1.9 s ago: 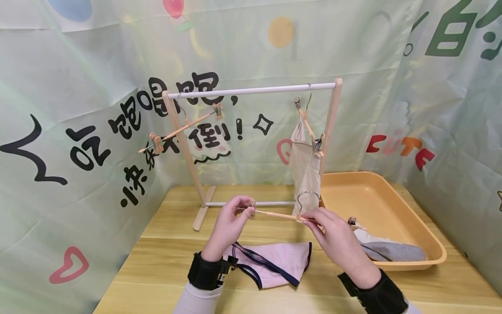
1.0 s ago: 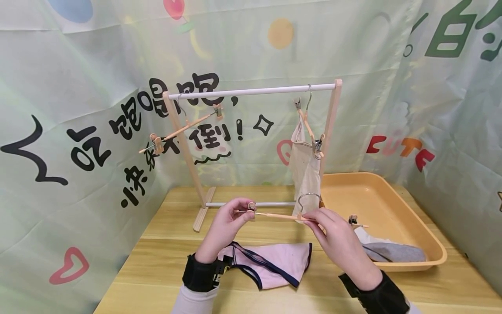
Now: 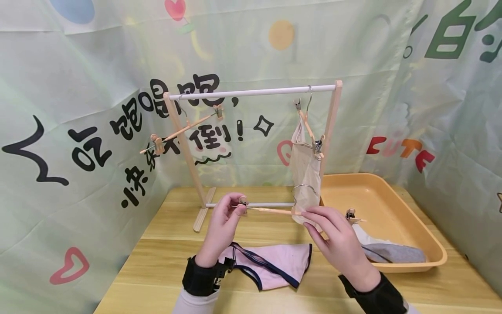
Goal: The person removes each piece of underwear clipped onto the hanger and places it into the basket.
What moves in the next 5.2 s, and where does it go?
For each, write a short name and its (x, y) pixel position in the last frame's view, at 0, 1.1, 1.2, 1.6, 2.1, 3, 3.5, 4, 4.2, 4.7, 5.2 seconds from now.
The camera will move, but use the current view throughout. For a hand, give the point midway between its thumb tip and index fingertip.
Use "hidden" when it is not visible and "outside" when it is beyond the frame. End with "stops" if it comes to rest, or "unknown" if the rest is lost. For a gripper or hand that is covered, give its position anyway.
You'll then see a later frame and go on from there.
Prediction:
wooden clip hanger: (295, 213) (257, 181) (253, 180) (239, 174) (227, 166) (226, 169) (222, 170) stops
left hand: (249, 203) (209, 192) (206, 191) (193, 189) (185, 188) stops
right hand: (310, 222) (307, 231) (306, 231) (307, 232) (300, 232) (293, 235) (293, 237) (286, 245) (283, 247) (272, 258) (261, 271)

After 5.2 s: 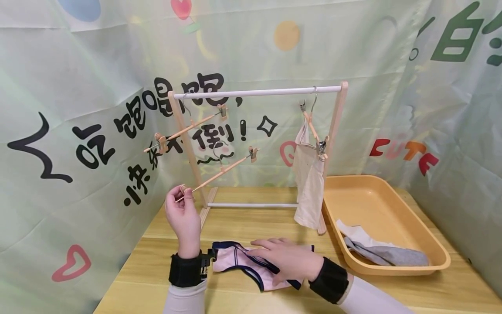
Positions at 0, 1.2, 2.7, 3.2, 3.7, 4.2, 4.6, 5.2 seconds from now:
pink underwear with navy trim: (257, 265) (254, 266) (258, 261) (261, 261) (277, 240) (308, 221) (342, 210) (378, 195)
right hand: (263, 272) (261, 278) (265, 267) (263, 263) (286, 247) (325, 226) (365, 211) (402, 193)

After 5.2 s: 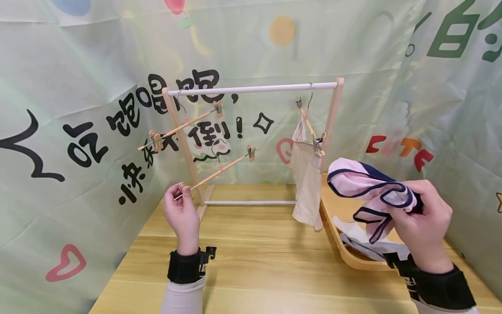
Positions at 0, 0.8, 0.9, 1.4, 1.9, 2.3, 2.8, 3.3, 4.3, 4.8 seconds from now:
pink underwear with navy trim: (373, 193) (373, 191) (374, 193) (373, 205) (371, 218) (371, 222) (370, 226) (368, 227) (385, 234) (385, 234)
right hand: (398, 190) (389, 182) (386, 183) (377, 193) (372, 207) (372, 213) (375, 228) (379, 235) (355, 203) (346, 195)

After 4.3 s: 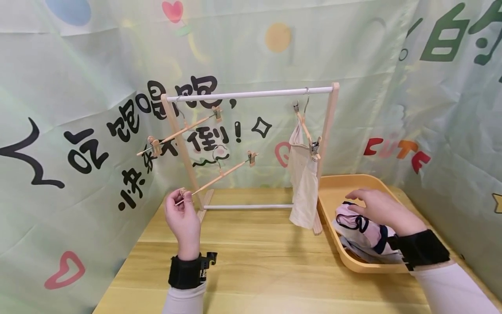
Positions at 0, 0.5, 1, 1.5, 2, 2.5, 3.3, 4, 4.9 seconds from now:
wooden clip hanger: (221, 176) (222, 176) (222, 176) (223, 176) (224, 177) (228, 178) (228, 169) (224, 141) (224, 126)
left hand: (189, 191) (189, 191) (190, 191) (191, 192) (192, 192) (196, 193) (196, 184) (191, 153) (190, 136)
right hand: (353, 205) (344, 197) (337, 198) (323, 208) (308, 217) (304, 221) (296, 226) (294, 227) (294, 230)

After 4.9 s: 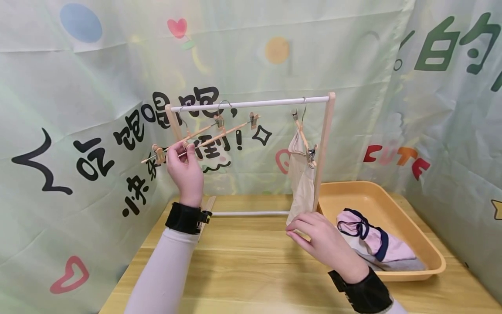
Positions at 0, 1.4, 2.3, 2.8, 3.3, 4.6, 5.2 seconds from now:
left hand: (192, 143) (191, 143) (191, 148) (197, 147) (248, 148) (317, 151) (322, 153)

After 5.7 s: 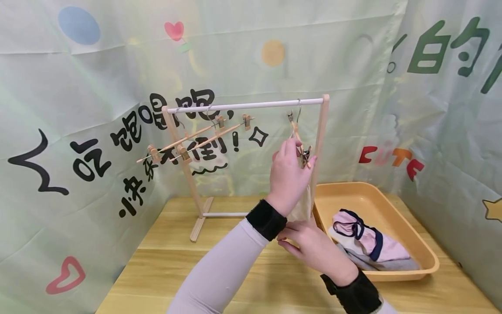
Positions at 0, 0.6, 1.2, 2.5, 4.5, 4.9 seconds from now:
beige underwear: (302, 206) (299, 197) (295, 186) (293, 176) (279, 185) (271, 194)
wooden clip hanger: (297, 136) (296, 137) (295, 137) (295, 132) (277, 141) (272, 153)
left hand: (313, 151) (305, 148) (297, 145) (278, 140) (254, 159) (249, 170)

